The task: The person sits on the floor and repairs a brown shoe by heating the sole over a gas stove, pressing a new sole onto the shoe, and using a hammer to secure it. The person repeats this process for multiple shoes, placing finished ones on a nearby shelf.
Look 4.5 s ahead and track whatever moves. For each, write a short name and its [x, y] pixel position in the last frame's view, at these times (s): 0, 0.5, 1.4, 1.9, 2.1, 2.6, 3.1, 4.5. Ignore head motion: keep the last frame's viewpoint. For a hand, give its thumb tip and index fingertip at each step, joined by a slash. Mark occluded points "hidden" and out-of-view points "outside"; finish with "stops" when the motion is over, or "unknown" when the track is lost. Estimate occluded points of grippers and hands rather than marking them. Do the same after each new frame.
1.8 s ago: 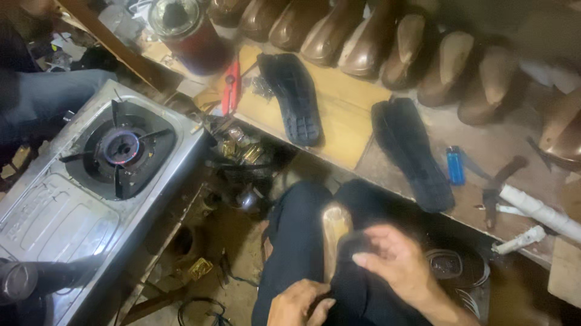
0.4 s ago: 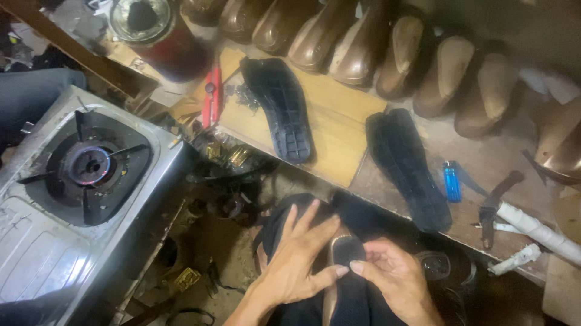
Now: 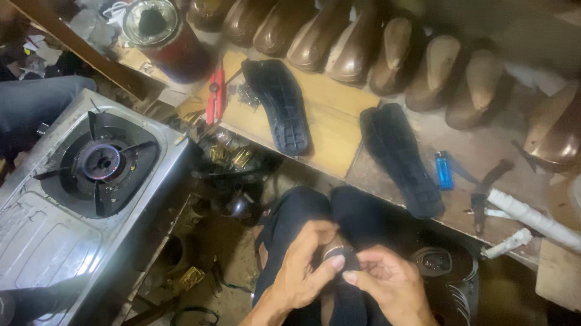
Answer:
brown shoe on a last: [334, 276] [327, 287] [317, 295] [311, 257] [314, 264] [327, 266] [339, 265] [336, 267]
black rubber sole: [349, 285] [333, 290] [317, 305] [315, 272] [317, 281] [330, 283] [351, 277] [346, 281]
left hand: [339, 265]/[332, 236] [333, 298]/[328, 261] [310, 306]/[304, 288] [293, 282]/[294, 252] [309, 286]/[305, 255] [319, 291]/[320, 260] [348, 284]/[354, 249] [337, 292]/[343, 260]
right hand: [351, 277]/[354, 262] [340, 291]/[348, 277] [323, 303]/[334, 280] [336, 283]/[339, 263] [332, 284]/[341, 276] [342, 285]/[349, 257] [367, 282]/[370, 269] [372, 286]/[366, 264]

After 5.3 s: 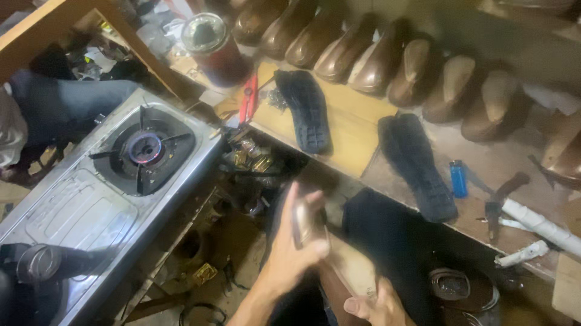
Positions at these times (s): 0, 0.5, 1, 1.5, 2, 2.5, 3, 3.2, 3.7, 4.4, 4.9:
brown shoe on a last: [336, 263] [340, 267] [317, 277] [334, 295] [338, 294] [343, 293] [343, 282] [349, 276] outside [371, 279] [331, 257]
black rubber sole: hidden hidden [310, 276] [351, 288] [355, 287] [361, 290] hidden hidden hidden hidden [351, 258]
hammer with white-wrapped handle: [530, 219] [530, 219] [530, 219] [538, 227] outside [409, 279] [400, 249] [421, 280] outside outside outside
left hand: [326, 246]/[298, 188] [328, 242]/[311, 198] [310, 230]/[316, 215] [328, 217]/[335, 215] [340, 224]/[343, 227] [350, 230]/[346, 232] [368, 250]/[352, 221] [370, 282]/[360, 241] [374, 321]/[381, 302] [368, 319]/[383, 307] [323, 255]/[356, 268]
right hand: [353, 304]/[340, 252] [348, 308]/[345, 255] [454, 238]/[461, 219] [510, 217]/[516, 192] [383, 316]/[380, 297] [376, 270]/[374, 265] [370, 233]/[362, 230] [393, 275]/[380, 254] outside/[402, 313] [418, 316]/[424, 278] outside/[379, 321]

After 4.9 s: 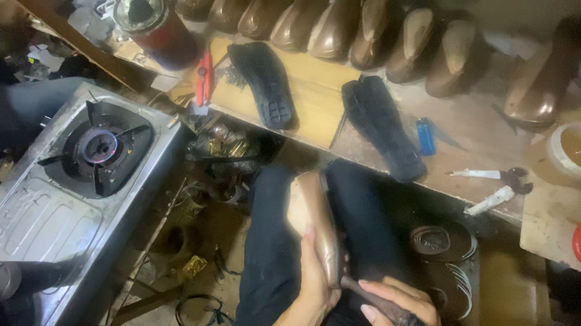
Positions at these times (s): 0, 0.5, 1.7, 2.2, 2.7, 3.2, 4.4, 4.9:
brown shoe on a last: [314, 231] [316, 229] [320, 233] [327, 263] [333, 269] [334, 262] [337, 298] [335, 301]
black rubber sole: [334, 228] [335, 223] [340, 228] [343, 251] [353, 265] [351, 257] [358, 298] [356, 299]
hammer with white-wrapped handle: [395, 312] [395, 291] [374, 248] [390, 264] [384, 255] [390, 246] [399, 314] [419, 302]
left hand: [307, 230]/[340, 237] [312, 241]/[335, 240] [317, 251]/[344, 252] [314, 214]/[323, 208] [338, 218]/[336, 226] [337, 224]/[338, 229] [346, 302]/[340, 283] [346, 295]/[339, 284]
right hand: [368, 308]/[366, 283] [361, 278]/[361, 259] [359, 225]/[364, 240] [376, 250]/[365, 247] [359, 244]/[356, 238] [367, 235]/[366, 234] [414, 318]/[400, 304] [400, 306]/[382, 278]

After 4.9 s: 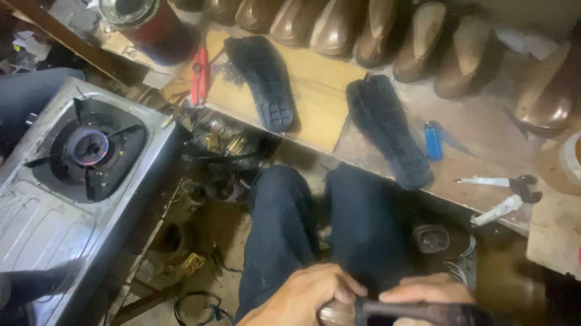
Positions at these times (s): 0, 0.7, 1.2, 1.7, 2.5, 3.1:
brown shoe on a last: [338, 315] [307, 250] [325, 260] [324, 258] [310, 215] [312, 192]
black rubber sole: [360, 313] [331, 250] [347, 264] [345, 260] [322, 225] [319, 201]
hammer with white-wrapped handle: [422, 314] [383, 297] [406, 300] [399, 322] [369, 292] [349, 235]
left hand: [349, 310]/[342, 298] [292, 256]/[314, 256] [322, 262]/[333, 255] [317, 260]/[332, 255] [288, 256]/[279, 209] [285, 194]/[289, 188]
right hand: [402, 316]/[384, 286] [349, 313]/[338, 286] [380, 294]/[373, 282] [377, 317]/[373, 302] [362, 288]/[361, 269] [341, 247]/[338, 208]

